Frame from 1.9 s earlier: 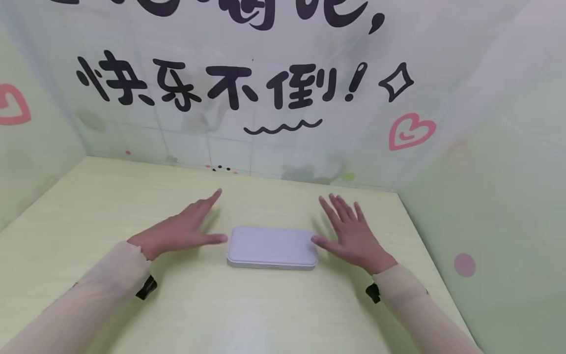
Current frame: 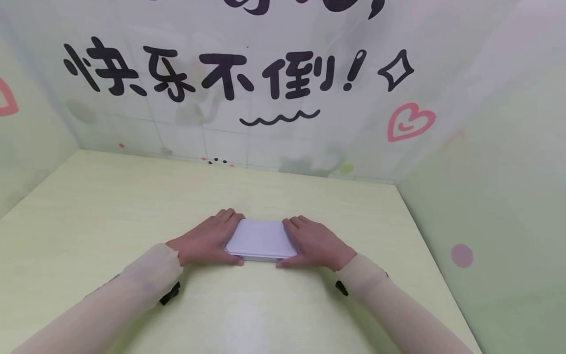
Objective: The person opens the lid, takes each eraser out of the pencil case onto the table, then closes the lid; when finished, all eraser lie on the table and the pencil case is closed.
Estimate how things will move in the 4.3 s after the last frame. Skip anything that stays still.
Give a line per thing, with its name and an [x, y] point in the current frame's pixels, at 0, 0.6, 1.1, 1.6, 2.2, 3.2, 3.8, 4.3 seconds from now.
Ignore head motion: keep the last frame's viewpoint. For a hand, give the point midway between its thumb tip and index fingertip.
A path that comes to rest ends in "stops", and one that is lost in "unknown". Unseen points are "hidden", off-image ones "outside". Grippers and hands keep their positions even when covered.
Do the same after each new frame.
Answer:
lavender pencil case with hinged lid: [262, 240] [262, 239] [261, 239] [267, 239] [269, 231] [269, 223] stops
left hand: [244, 242] [244, 243] [244, 238] [239, 237] [236, 235] [231, 231] [235, 236] [237, 236]
right hand: [281, 246] [283, 246] [283, 245] [287, 237] [300, 214] [310, 195] [306, 211] [306, 212]

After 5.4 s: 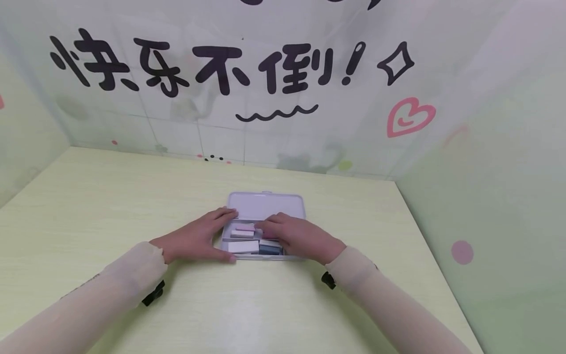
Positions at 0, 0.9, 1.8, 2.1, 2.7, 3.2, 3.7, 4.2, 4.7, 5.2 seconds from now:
pink eraser: hidden hidden [272, 221] [274, 216] [307, 199] [319, 197] stops
right hand: [263, 236] [261, 239] [272, 222] [276, 219] [308, 200] [322, 197] [323, 199] [324, 200] [324, 199] [309, 202]

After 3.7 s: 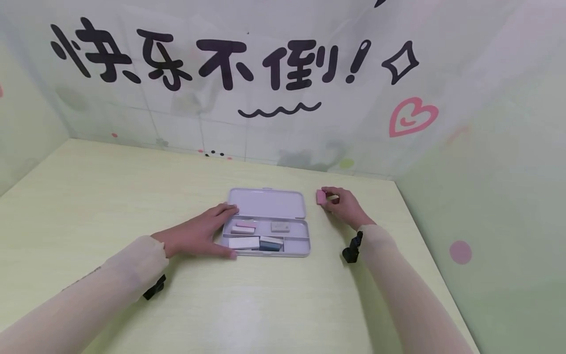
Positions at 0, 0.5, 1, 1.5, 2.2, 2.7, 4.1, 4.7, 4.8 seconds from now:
dark blue eraser: [271, 245] [271, 245] [271, 245] [271, 245] [271, 245] [271, 246] [294, 214] [322, 198] [328, 196]
right hand: [324, 197] [324, 198] [325, 197] [310, 200] [272, 247] [271, 248] [299, 216] [328, 199] [334, 198]

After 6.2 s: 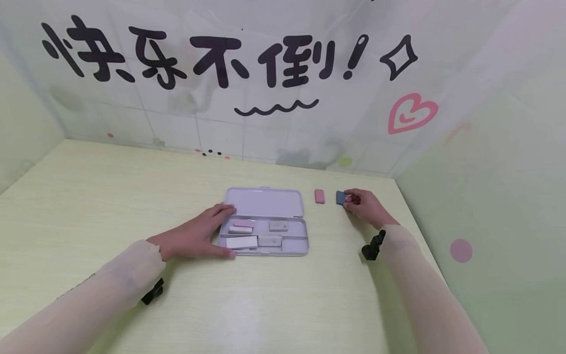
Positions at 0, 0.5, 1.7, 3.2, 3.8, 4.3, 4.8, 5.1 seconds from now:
white eraser: [270, 240] [270, 240] [270, 240] [271, 240] [310, 202] [350, 194] [360, 199] [361, 200]
right hand: [346, 199] [346, 199] [270, 241] [272, 240] [315, 204] [353, 195] [366, 199] [366, 199]

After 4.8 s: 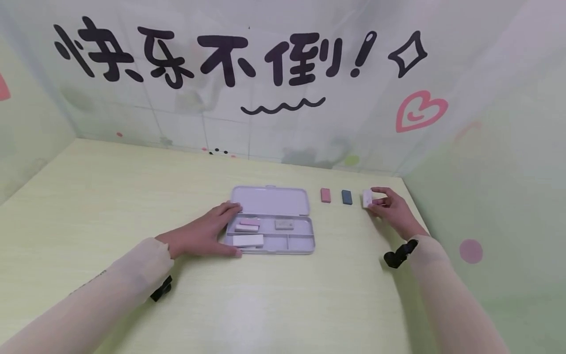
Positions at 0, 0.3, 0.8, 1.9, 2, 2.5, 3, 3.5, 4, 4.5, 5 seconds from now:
right hand: [373, 198] [373, 199] [373, 200] [353, 195] [336, 199] [288, 226] [284, 229] [286, 231] [288, 228] [288, 227] [292, 226]

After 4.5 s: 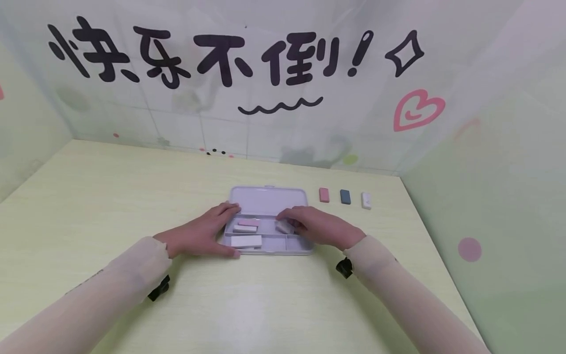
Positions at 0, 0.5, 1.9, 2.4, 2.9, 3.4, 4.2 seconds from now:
light grey eraser: [285, 226] [287, 226] [383, 201] stops
right hand: [287, 227] [290, 227] [388, 203] [390, 206] [389, 206] [389, 201] [292, 212]

